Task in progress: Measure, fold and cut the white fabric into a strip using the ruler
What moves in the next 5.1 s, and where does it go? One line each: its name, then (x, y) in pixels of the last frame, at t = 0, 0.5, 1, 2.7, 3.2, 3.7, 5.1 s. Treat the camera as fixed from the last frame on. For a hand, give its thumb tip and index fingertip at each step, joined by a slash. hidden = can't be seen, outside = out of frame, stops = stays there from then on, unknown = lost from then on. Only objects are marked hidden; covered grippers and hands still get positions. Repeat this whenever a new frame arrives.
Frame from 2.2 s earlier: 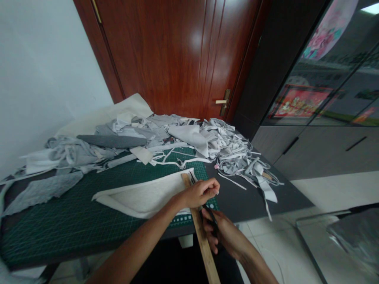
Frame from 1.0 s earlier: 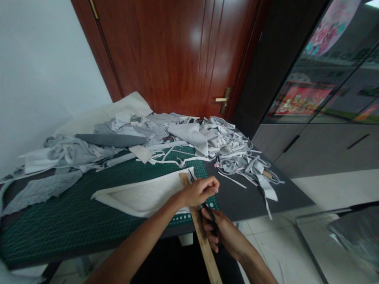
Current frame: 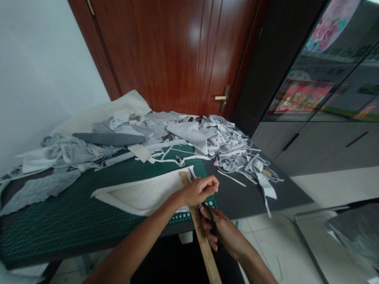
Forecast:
black scissors: (205, 207) (205, 206) (205, 206) (202, 206) (202, 205) (202, 205) (202, 199)

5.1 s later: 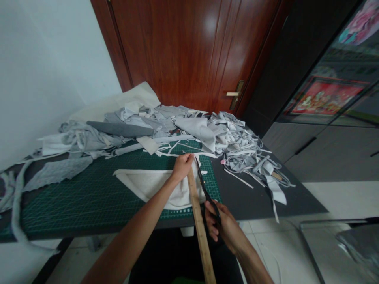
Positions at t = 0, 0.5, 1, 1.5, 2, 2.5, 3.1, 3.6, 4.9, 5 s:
white fabric piece: (155, 185) (155, 184) (155, 184) (155, 184) (155, 184) (155, 184) (156, 184) (147, 185) (139, 190) (138, 188)
wooden ruler: (198, 219) (199, 220) (199, 220) (199, 220) (199, 220) (198, 221) (199, 221) (197, 213) (199, 196) (204, 189)
black scissors: (207, 196) (207, 195) (207, 195) (206, 193) (206, 191) (206, 192) (206, 191) (226, 172) (222, 171) (222, 171)
right hand: (206, 202)/(210, 212) (206, 202)/(209, 213) (206, 202)/(209, 212) (204, 198)/(207, 209) (203, 195)/(207, 205) (203, 195)/(206, 206) (203, 193)/(206, 204) (221, 185)/(225, 189) (214, 213)/(202, 199) (222, 204)/(210, 193)

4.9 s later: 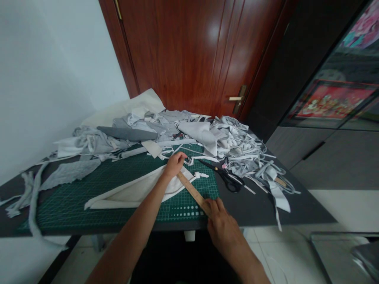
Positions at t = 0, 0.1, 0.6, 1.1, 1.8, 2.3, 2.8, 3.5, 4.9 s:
white fabric piece: (142, 192) (142, 190) (145, 174) (145, 174) (144, 174) (141, 179) (141, 178) (148, 184) (136, 182)
wooden ruler: (200, 200) (205, 193) (197, 196) (194, 194) (177, 183) (173, 194) (174, 195) (172, 195) (176, 199)
right hand: (214, 218)/(202, 203) (222, 209)/(211, 196) (224, 207)/(213, 197) (227, 201)/(216, 195) (188, 182)/(182, 182) (192, 193)/(184, 194) (193, 194)/(185, 196) (192, 194)/(185, 195) (194, 202)/(183, 197)

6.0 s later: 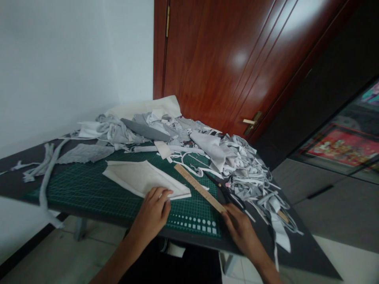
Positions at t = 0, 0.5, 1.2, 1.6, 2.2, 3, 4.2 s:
white fabric piece: (142, 178) (144, 183) (144, 182) (146, 181) (149, 185) (146, 185) (145, 184)
wooden ruler: (201, 190) (162, 182) (164, 197) (178, 195) (184, 210) (178, 208) (175, 207)
left hand: (168, 199)/(174, 194) (178, 213)/(187, 207) (174, 229)/(187, 211) (173, 227)/(186, 210) (173, 227)/(184, 215) (147, 219)/(158, 217) (131, 205)/(141, 198)
right hand: (222, 213)/(215, 212) (182, 192)/(175, 192) (187, 202)/(180, 202) (197, 202)/(191, 202) (208, 214)/(199, 212) (195, 212)/(190, 210) (195, 212)/(191, 210)

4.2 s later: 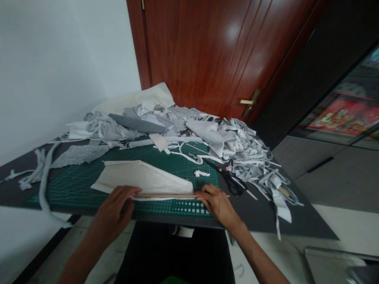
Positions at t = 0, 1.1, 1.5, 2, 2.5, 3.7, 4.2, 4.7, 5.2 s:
white fabric piece: (142, 178) (137, 179) (133, 179) (133, 180) (133, 179) (137, 177) stops
wooden ruler: (176, 196) (167, 196) (156, 197) (148, 199) (153, 199) (145, 198) (144, 199) (143, 201) (142, 203)
left hand: (131, 200)/(141, 192) (162, 191)/(170, 188) (164, 190)/(170, 188) (163, 197)/(170, 195) (161, 200)/(167, 198) (162, 199)/(170, 196) (162, 199)/(170, 196) (160, 203)/(166, 201) (156, 209)/(167, 202)
right hand: (197, 199)/(193, 197) (188, 199)/(184, 199) (177, 199)/(173, 199) (172, 199)/(167, 198) (197, 199)/(193, 198) (192, 199)/(187, 198) (189, 198)/(183, 198) (189, 204)/(183, 201) (191, 209)/(183, 202)

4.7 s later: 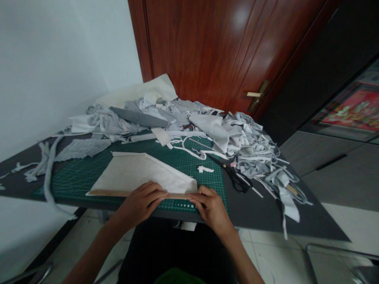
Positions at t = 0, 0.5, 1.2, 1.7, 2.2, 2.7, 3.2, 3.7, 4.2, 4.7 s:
pink tailor's chalk: (233, 164) (233, 164) (233, 164) (232, 164) (233, 164) (203, 171) (158, 190) (156, 192) (161, 193) (179, 194)
left hand: (162, 197)/(168, 195) (159, 203)/(169, 197) (161, 214)/(167, 197) (162, 215)/(166, 198) (162, 216)/(165, 198) (165, 217)/(162, 196) (164, 217)/(162, 200) stops
right hand: (191, 199)/(186, 196) (193, 205)/(185, 197) (199, 208)/(185, 199) (233, 163)/(230, 160) (233, 164)/(233, 165) (203, 171)/(201, 173) (158, 191)/(155, 192) (156, 194)/(154, 195) (162, 193)/(161, 195) (179, 194)/(177, 196)

